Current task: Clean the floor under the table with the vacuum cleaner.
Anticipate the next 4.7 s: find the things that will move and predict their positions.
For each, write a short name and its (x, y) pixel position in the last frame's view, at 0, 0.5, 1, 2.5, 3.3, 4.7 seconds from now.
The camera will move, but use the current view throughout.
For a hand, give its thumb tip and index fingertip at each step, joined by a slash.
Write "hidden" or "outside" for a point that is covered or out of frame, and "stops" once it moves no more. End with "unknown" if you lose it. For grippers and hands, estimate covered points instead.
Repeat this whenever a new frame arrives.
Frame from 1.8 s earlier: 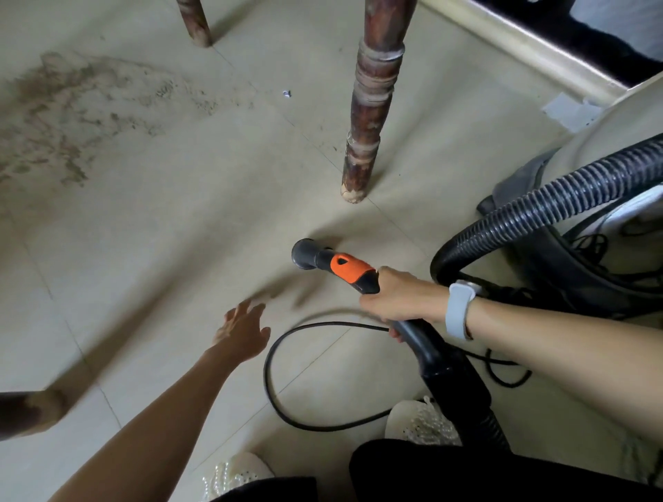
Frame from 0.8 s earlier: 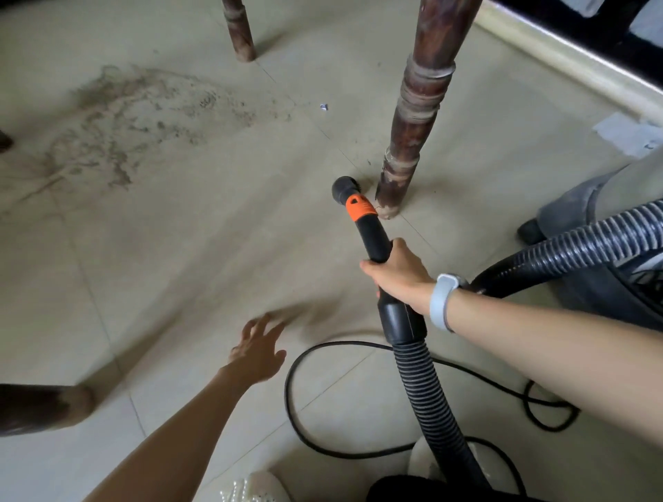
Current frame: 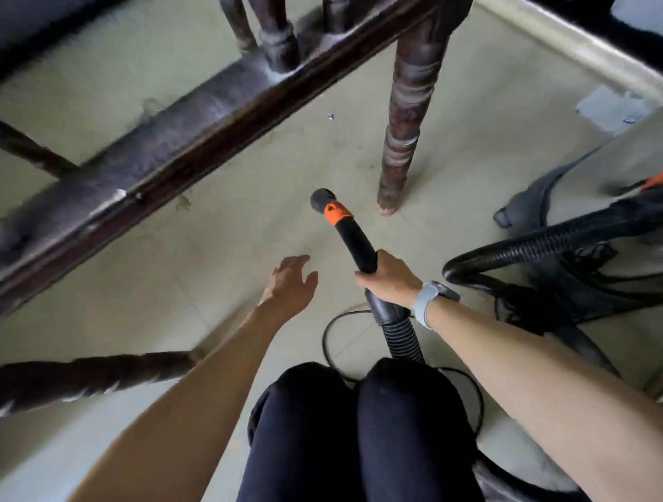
black and orange vacuum hose handle: (338, 214) (261, 303) outside outside outside outside
left hand: (311, 271)/(303, 255) (300, 336)/(311, 347) outside outside outside outside
right hand: (355, 273)/(367, 269) (335, 454)/(371, 433) unknown

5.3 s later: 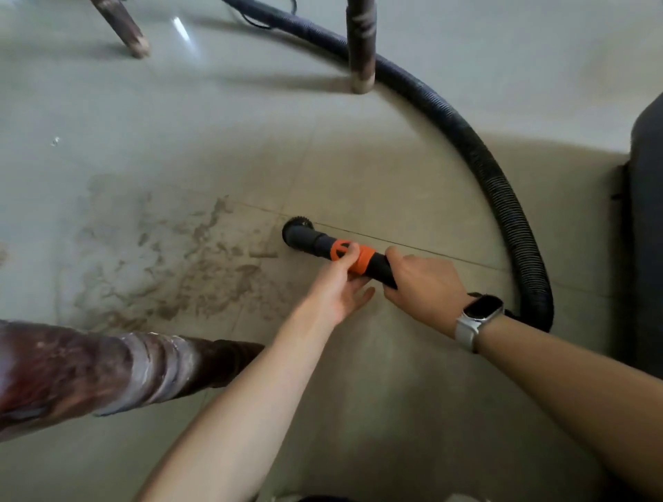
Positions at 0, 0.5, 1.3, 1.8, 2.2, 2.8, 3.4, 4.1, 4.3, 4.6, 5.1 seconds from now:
black and orange vacuum hose handle: (354, 257) (377, 252) (422, 252) (420, 290) (426, 299) (409, 314) (392, 344) (393, 304) (393, 337) (389, 377) (397, 350)
left hand: (357, 245)/(360, 254) (325, 331)/(313, 312) (357, 400)/(360, 352) (354, 395)/(358, 351) (350, 401)/(354, 360) (337, 413)/(344, 373) (291, 417)/(280, 382) (303, 413)/(278, 372) (297, 421)/(271, 379) (294, 426)/(272, 379) (290, 426)/(270, 378)
right hand: (385, 274)/(389, 258) (412, 271)/(420, 261) (454, 281)/(462, 272) (463, 313)/(469, 303) (472, 320)/(476, 309) (456, 329)/(461, 320) (440, 356)/(439, 345) (436, 325)/(439, 314) (440, 349)/(441, 339) (440, 379)/(437, 368) (444, 356)/(444, 345)

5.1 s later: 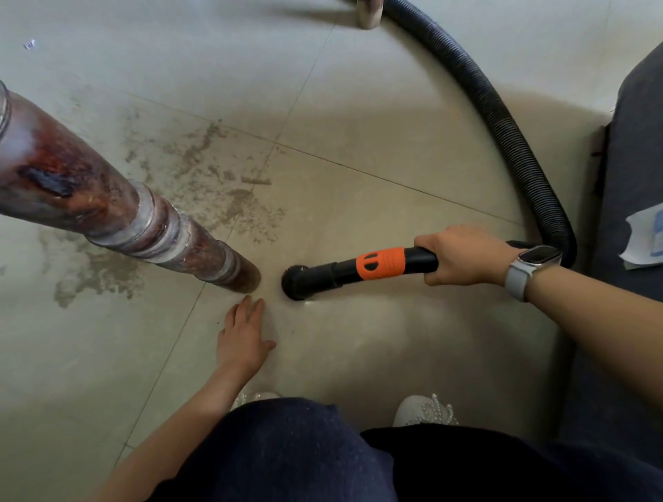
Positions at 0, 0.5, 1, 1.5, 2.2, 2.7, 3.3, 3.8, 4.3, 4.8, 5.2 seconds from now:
black and orange vacuum hose handle: (380, 263) (374, 288) (400, 266) (409, 278) (486, 259) (444, 248) (349, 218) (344, 181) (340, 202) (353, 221) (372, 202)
left hand: (273, 338)/(256, 295) (270, 338)/(257, 296) (279, 333)/(268, 294) (278, 329)/(273, 293) (333, 332)/(345, 294) (330, 287)/(323, 262) (339, 238)/(333, 220) (335, 194)/(327, 172) (334, 213)/(322, 186) (354, 234)/(334, 207) (374, 209)/(355, 180)
right hand: (423, 269)/(424, 258) (422, 289)/(419, 279) (447, 269)/(447, 258) (457, 274)/(448, 264) (516, 227)/(500, 226) (480, 226)/(470, 214) (378, 215)/(385, 196) (375, 188)/(385, 169) (379, 213)/(391, 201) (390, 226)/(399, 212) (409, 210)/(418, 200)

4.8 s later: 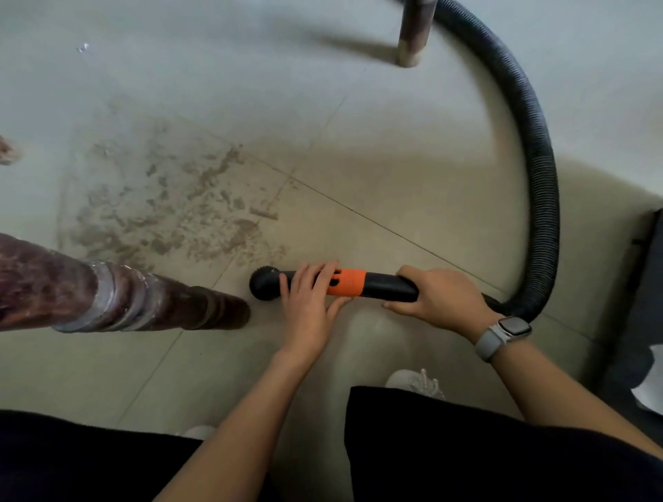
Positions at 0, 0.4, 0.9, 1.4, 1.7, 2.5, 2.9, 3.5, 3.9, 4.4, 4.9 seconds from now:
black and orange vacuum hose handle: (347, 282) (371, 266) (351, 283) (350, 250) (350, 242) (350, 209) (356, 178) (354, 184) (333, 189) (327, 202) (335, 236)
left hand: (347, 294)/(332, 261) (371, 274)/(357, 238) (354, 293)/(335, 258) (349, 262)/(337, 222) (353, 255)/(337, 213) (359, 216)/(347, 185) (361, 182)/(356, 156) (359, 189)/(353, 163) (339, 192)/(330, 170) (316, 274)/(301, 252) (313, 294)/(302, 266)
right hand: (383, 297)/(396, 281) (407, 283)/(420, 271) (385, 298)/(397, 284) (378, 276)/(394, 265) (375, 268)/(393, 259) (370, 240)/(389, 241) (370, 210)/(389, 212) (370, 214)/(390, 218) (352, 219)/(372, 220) (355, 228)/(374, 225) (367, 260)/(383, 253)

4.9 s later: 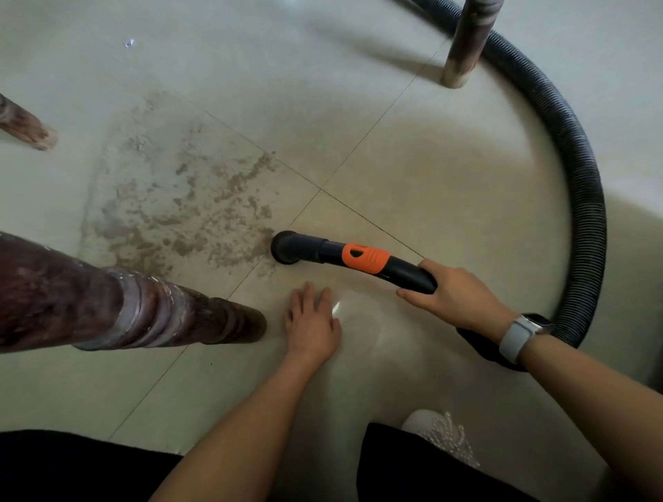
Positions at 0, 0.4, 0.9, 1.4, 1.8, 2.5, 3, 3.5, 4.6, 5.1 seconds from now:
black and orange vacuum hose handle: (366, 259) (353, 289) (353, 242) (343, 274) (357, 294) (306, 283) (347, 252) (346, 225) (290, 265) (267, 251)
left hand: (333, 316)/(324, 284) (333, 322)/(322, 292) (332, 302)/(323, 284) (312, 301)/(302, 288) (338, 281)/(343, 294) (291, 271)/(287, 284) (331, 240)/(322, 256) (336, 209)/(321, 226) (273, 254)/(270, 273) (251, 241)/(255, 255)
right hand: (398, 288)/(416, 283) (392, 310)/(407, 298) (385, 269)/(404, 261) (380, 296)/(395, 285) (395, 316)/(408, 303) (339, 310)/(348, 300) (378, 284)/(389, 272) (370, 259)/(380, 252) (319, 291)/(330, 284) (300, 274)/(314, 265)

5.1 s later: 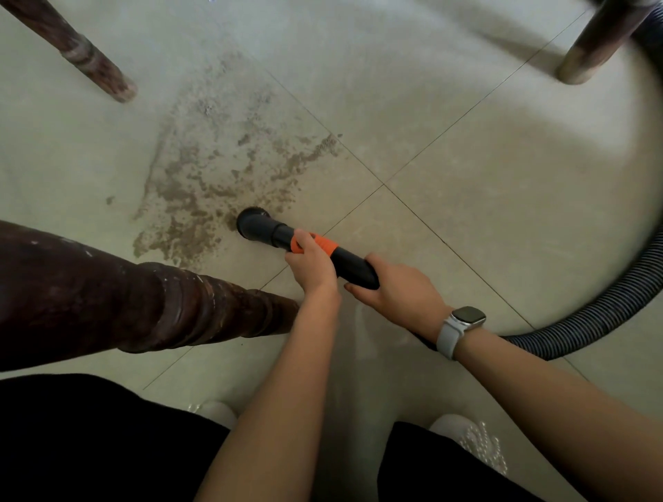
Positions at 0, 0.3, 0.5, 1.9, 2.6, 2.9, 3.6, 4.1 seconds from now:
black and orange vacuum hose handle: (316, 245) (334, 243) (346, 240) (404, 187) (392, 166) (373, 186) (330, 221) (304, 237)
left hand: (302, 232)/(302, 245) (318, 228)/(319, 242) (330, 225)/(328, 237) (393, 167)/(382, 186) (385, 145)/(373, 164) (365, 167)/(359, 181) (317, 206)/(312, 218) (288, 220)/(288, 238)
right hand: (347, 279)/(363, 270) (362, 279)/(378, 271) (374, 277)/(389, 266) (417, 232)/(434, 232) (401, 206)/(415, 209) (388, 224)/(403, 224) (355, 255)/(367, 253) (334, 264)/(344, 261)

